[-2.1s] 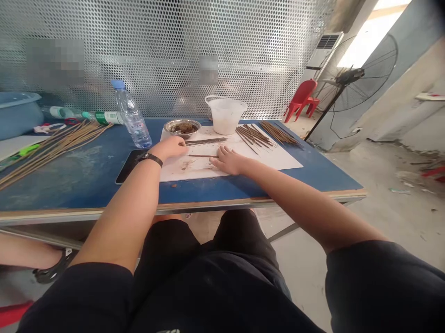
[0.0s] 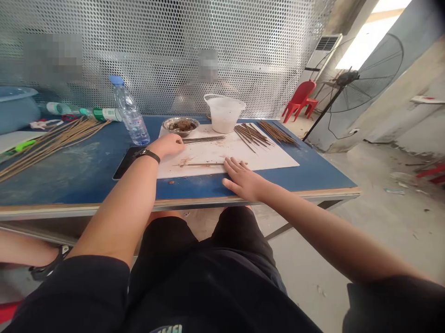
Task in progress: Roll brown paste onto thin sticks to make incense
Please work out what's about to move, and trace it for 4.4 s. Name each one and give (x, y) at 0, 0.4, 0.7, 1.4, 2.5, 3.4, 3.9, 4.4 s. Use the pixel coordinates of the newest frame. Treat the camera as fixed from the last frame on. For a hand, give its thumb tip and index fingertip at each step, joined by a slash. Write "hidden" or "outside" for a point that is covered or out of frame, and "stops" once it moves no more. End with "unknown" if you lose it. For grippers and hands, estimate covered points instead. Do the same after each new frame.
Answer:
thin paste-coated incense stick: (216, 164) (215, 156) (218, 165) (220, 162) (222, 161) (222, 159) stops
right hand: (221, 182)/(223, 162) (216, 160)/(218, 150) (226, 182)/(226, 164) (228, 176)/(230, 159) (235, 169)/(235, 157) (227, 166)/(230, 153) unknown

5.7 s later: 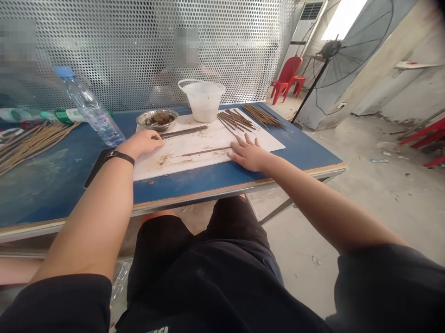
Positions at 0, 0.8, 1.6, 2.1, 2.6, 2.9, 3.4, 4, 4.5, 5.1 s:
thin paste-coated incense stick: (210, 150) (210, 152) (209, 152) (209, 149) (206, 140) (202, 145) (197, 151) (198, 157) (197, 150) (200, 153)
left hand: (166, 145)/(160, 145) (173, 163)/(170, 158) (172, 160)/(169, 160) (178, 154)/(172, 154) (177, 145)/(167, 147) (172, 147)/(162, 148) (170, 150)/(162, 151) (168, 140)/(158, 143) stops
right hand: (226, 154)/(230, 144) (235, 153)/(238, 150) (248, 142)/(246, 145) (251, 141)/(250, 144) (251, 141)/(251, 145) (250, 141)/(249, 145) (226, 147)/(226, 144) (180, 174)/(189, 154) (183, 156)/(192, 142) (194, 157)/(197, 145)

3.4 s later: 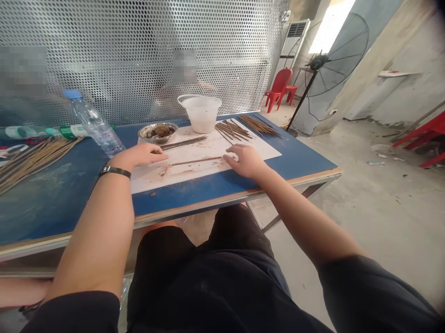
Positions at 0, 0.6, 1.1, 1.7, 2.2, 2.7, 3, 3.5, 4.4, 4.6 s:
thin paste-coated incense stick: (197, 161) (198, 167) (197, 160) (200, 163) (199, 169) (205, 163) (203, 169) (206, 163) stops
left hand: (171, 161)/(164, 162) (169, 152)/(159, 155) (167, 152)/(160, 155) (167, 153)/(159, 157) (168, 155)/(160, 157) (171, 157)/(162, 159) (171, 157)/(162, 159) (170, 158)/(162, 160) (171, 158)/(163, 160) (174, 169)/(172, 166)
right hand: (225, 157)/(225, 154) (182, 185)/(189, 164) (184, 166)/(192, 153) (194, 167)/(197, 155) (206, 188)/(208, 166) (207, 172)/(210, 155) (211, 190)/(214, 165) (202, 168)/(206, 153) (215, 174)/(217, 157) (236, 159)/(236, 148)

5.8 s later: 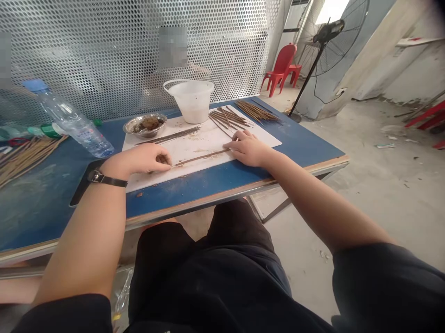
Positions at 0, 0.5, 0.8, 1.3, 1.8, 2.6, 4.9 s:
thin paste-coated incense stick: (203, 156) (202, 157) (201, 158) (201, 157) (199, 157) (184, 155) (188, 161)
left hand: (171, 171)/(170, 171) (169, 171)/(169, 172) (170, 170)/(167, 171) (171, 171)/(174, 169) (169, 170)/(170, 170) (153, 166)/(155, 163) (202, 177)/(183, 158)
right hand: (233, 152)/(224, 148) (235, 152)/(227, 149) (234, 154)/(227, 155) (235, 153)/(228, 153) (235, 153)/(227, 154) (223, 140)/(226, 145) (215, 95)/(216, 118)

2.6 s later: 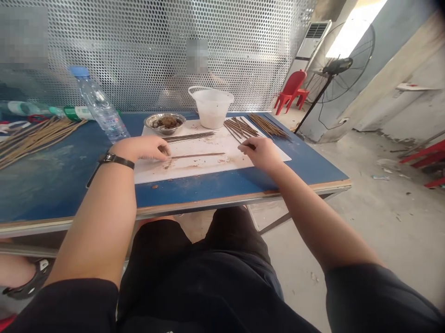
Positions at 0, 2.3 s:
left hand: (168, 161)/(169, 158) (215, 178)/(197, 158)
right hand: (239, 147)/(239, 152) (240, 105)/(234, 126)

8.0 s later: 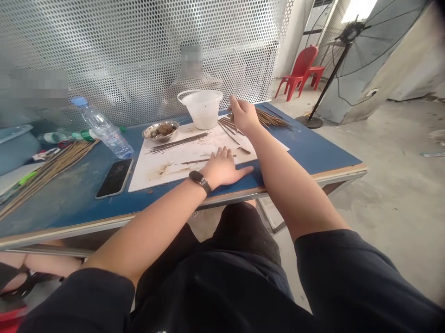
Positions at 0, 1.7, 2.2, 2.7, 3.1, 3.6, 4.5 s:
left hand: (254, 166)/(230, 150) (257, 172)/(235, 152) (262, 178)/(237, 156) (261, 182)/(240, 157) (255, 171)/(241, 151) (257, 167)/(241, 148) (256, 176)/(240, 155)
right hand: (225, 91)/(226, 109) (223, 101)/(227, 118) (222, 100)/(228, 117) (222, 100)/(227, 117) (221, 104)/(228, 120) (223, 98)/(228, 114) (226, 96)/(230, 114)

